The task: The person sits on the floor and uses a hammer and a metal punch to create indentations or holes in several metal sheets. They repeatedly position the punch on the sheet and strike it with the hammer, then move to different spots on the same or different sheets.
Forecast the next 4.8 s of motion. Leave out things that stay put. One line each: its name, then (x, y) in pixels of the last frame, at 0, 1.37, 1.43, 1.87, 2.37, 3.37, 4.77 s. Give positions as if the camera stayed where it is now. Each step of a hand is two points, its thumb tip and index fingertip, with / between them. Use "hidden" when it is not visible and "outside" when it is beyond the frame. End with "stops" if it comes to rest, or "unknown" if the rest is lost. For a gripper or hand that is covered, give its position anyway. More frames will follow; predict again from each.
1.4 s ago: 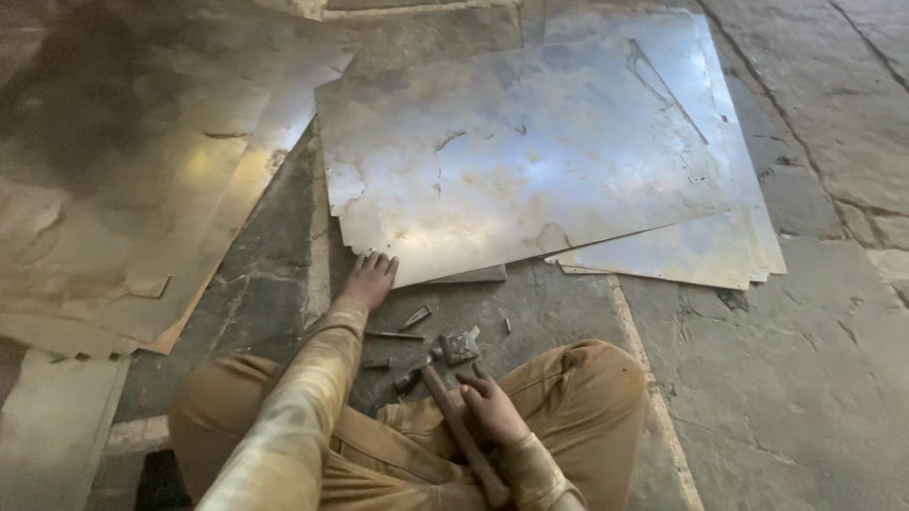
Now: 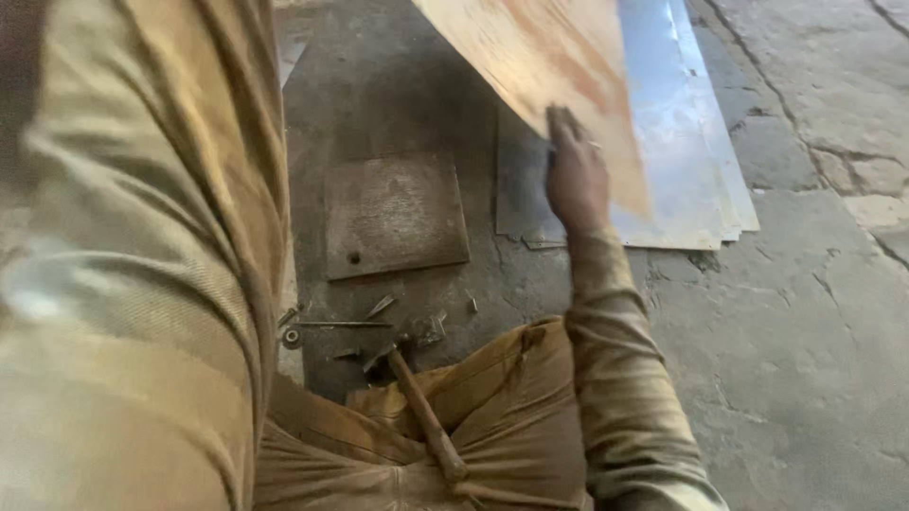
rust-patched metal sheet with notched corner: (547, 64) (417, 159) (417, 159) (417, 159) (417, 159) (431, 194) (413, 187)
wooden-handled ball-peen hammer: (418, 405) (387, 228) (387, 229) (389, 227) (405, 244) (415, 422) (428, 423)
right hand: (543, 170)/(558, 99) (417, 264)/(414, 220) (421, 267)/(418, 227) (417, 253)/(406, 212) (431, 275)/(421, 230) (393, 383)/(384, 355) (395, 273)/(407, 261)

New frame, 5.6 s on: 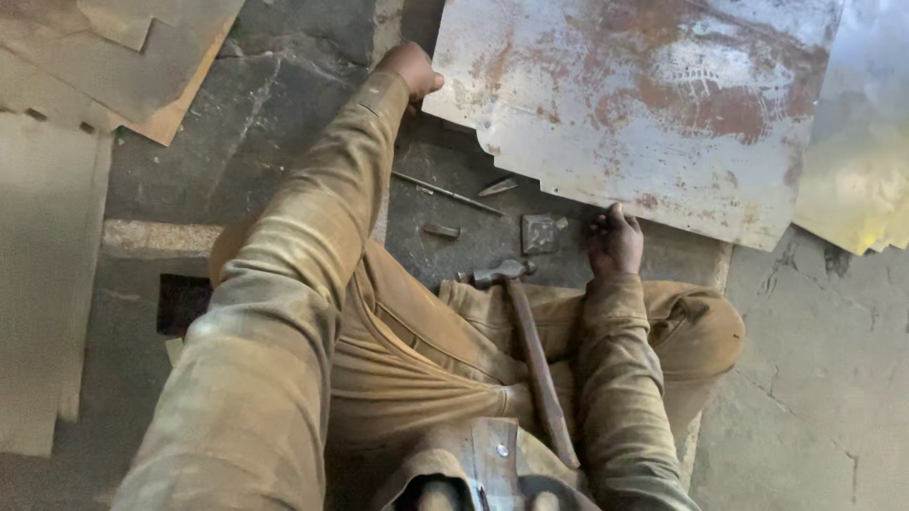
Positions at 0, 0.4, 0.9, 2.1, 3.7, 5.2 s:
rust-patched metal sheet with notched corner: (625, 92) (629, 99) (628, 90) (630, 71) stops
wooden-handled ball-peen hammer: (534, 355) (534, 355) (534, 355) (528, 346) (780, 193) (609, 177)
long thin metal punch: (447, 194) (447, 194) (472, 204) (460, 37) (512, 51) (526, 54)
left hand: (445, 80)/(424, 83) (443, 69)/(426, 66) (453, 174)/(451, 164) outside (539, 61)/(532, 40) (540, 60)/(542, 50)
right hand: (622, 200)/(618, 206) (619, 199)/(611, 205) (605, 192)/(597, 195) (534, 335)/(525, 312) (750, 123)/(765, 66) (596, 250)/(633, 183)

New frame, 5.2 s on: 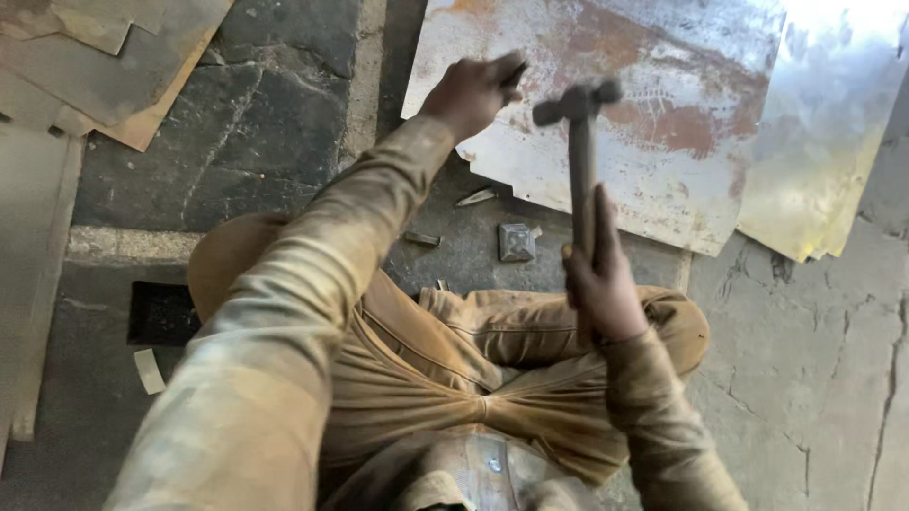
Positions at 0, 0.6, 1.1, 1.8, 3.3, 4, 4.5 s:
rust-patched metal sheet with notched corner: (596, 99) (596, 99) (589, 98) (618, 98) (606, 63) outside outside
wooden-handled ball-peen hammer: (582, 192) (513, 334) stops
long thin metal punch: (508, 77) (500, 78) (423, 188) (448, 42) (397, 106) (428, 180) (449, 232)
left hand: (517, 82)/(518, 73) (499, 52)/(489, 59) (426, 99)/(419, 120) (463, 43)/(462, 65) (417, 110)/(388, 105) (507, 138)/(530, 99) outside
right hand: (570, 260)/(603, 198) (505, 309)/(500, 281) (574, 212)/(571, 196) (570, 194)/(579, 190) (472, 183)/(470, 179) (713, 143)/(710, 143) outside

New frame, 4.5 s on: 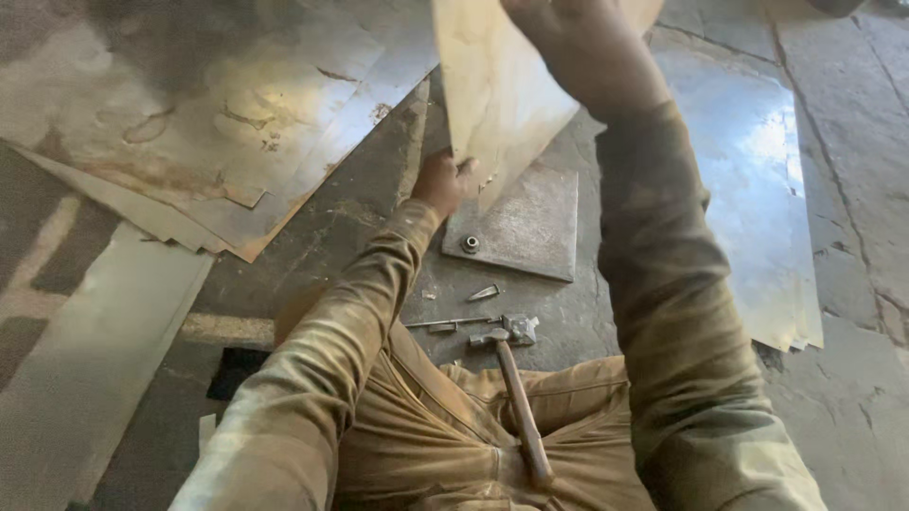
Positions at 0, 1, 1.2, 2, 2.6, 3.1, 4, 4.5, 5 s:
rust-patched metal sheet with notched corner: (511, 85) (488, 181) stops
wooden-handled ball-peen hammer: (517, 400) (517, 400) (507, 406) (540, 311) (513, 231) (586, 287) (575, 275) (530, 241) (521, 263)
short tapered metal punch: (483, 294) (483, 294) (483, 294) (464, 205) (468, 211) (462, 293) stops
dark bolt-shaped punch: (389, 277) (389, 277) (389, 277) (389, 277) (389, 277) (389, 277) (464, 207) (469, 216) (460, 211)
left hand: (475, 160)/(472, 161) (426, 222)/(417, 223) (482, 293)/(470, 280) (471, 216)/(468, 209) (476, 226)/(469, 219) (445, 258)/(443, 252) (467, 216)/(464, 208) (475, 227)/(469, 218) (463, 216)/(459, 213)
right hand: (524, 18)/(516, 20) (524, 357)/(524, 341) (493, 416)/(506, 367) (534, 353)/(547, 319) (514, 277)/(529, 236) (557, 298)/(567, 287) (551, 297)/(555, 298) (534, 287)/(550, 247) (525, 291)/(535, 250)

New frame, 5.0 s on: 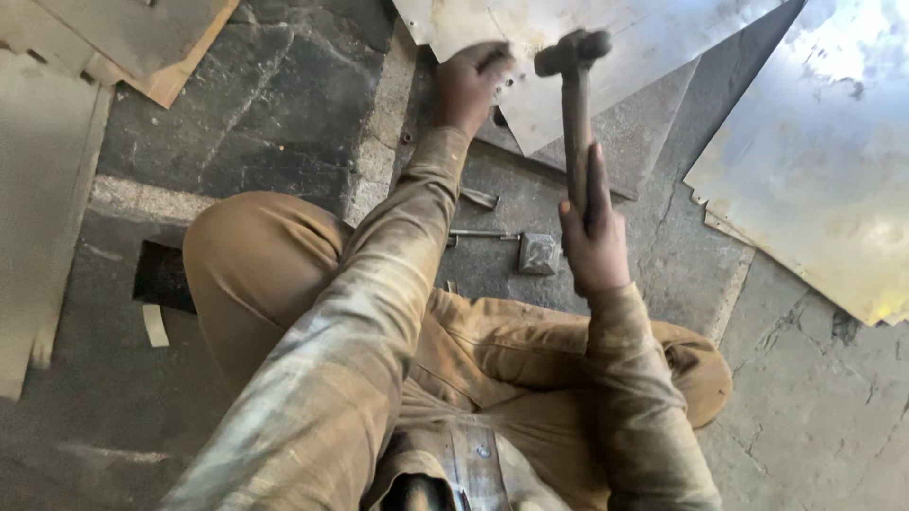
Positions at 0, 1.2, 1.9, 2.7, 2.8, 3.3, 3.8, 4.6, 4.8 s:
rust-patched metal sheet with notched corner: (568, 50) (568, 52) outside outside outside outside outside (863, 99) outside
wooden-handled ball-peen hammer: (577, 135) (489, 286) stops
dark bolt-shaped punch: (500, 60) hidden hidden (415, 178) stops
left hand: (508, 52)/(505, 44) (462, 92)/(462, 86) (472, 2)/(475, 27) (452, 24)/(455, 42) (452, 25)/(452, 45) (453, 28)/(458, 42) (435, 29)/(422, 58) (723, 209)/(728, 208) (767, 261)/(760, 267)
right hand: (568, 208)/(604, 149) (533, 323)/(540, 323) (514, 157)/(503, 149) (477, 118)/(480, 101) (497, 98)/(492, 88) (518, 80)/(505, 80) (581, 129)/(569, 122) (831, 330)/(850, 337) (842, 310)/(870, 309)

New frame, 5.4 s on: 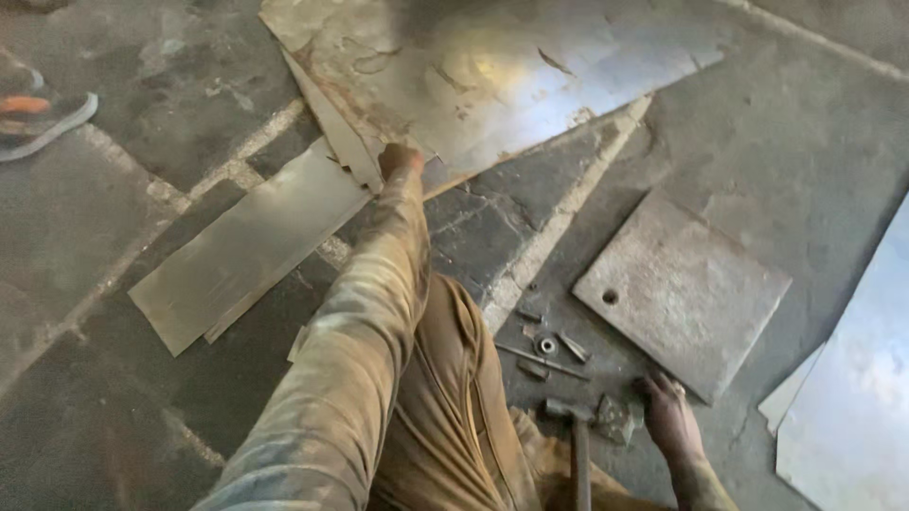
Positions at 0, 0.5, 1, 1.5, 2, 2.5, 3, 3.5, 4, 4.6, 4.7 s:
metal sheet with brown ring stains: (454, 71) (449, 65) (475, 61) (595, 128) (613, 222) (620, 228) (616, 222) (601, 235) (604, 239) (612, 216) (612, 216)
long thin metal punch: (543, 362) (543, 362) (543, 362) (543, 362) (543, 362) (543, 362) (543, 362) (543, 362) (543, 362) (597, 285) (607, 271)
small round metal nut: (545, 345) (545, 345) (545, 345) (545, 345) (545, 345) (572, 349) (605, 312) hidden hidden hidden hidden
left hand: (419, 142)/(407, 153) (433, 135)/(431, 148) (522, 191)/(538, 189) (498, 210)/(506, 218) (561, 253)/(556, 246) (569, 241)/(570, 238) (553, 220)/(551, 224) (544, 246)/(546, 243) (547, 243)/(545, 249) (583, 316)/(584, 313) (607, 264)/(610, 251)
right hand: (652, 399)/(636, 383) (639, 365)/(653, 344) (602, 180)/(582, 174) (730, 243)/(719, 245) (574, 401)/(572, 381) (567, 343)/(574, 334) (643, 341)/(640, 336) (634, 316)/(633, 323) (633, 309)/(627, 316) (647, 456)/(637, 448) (597, 493)/(597, 469)

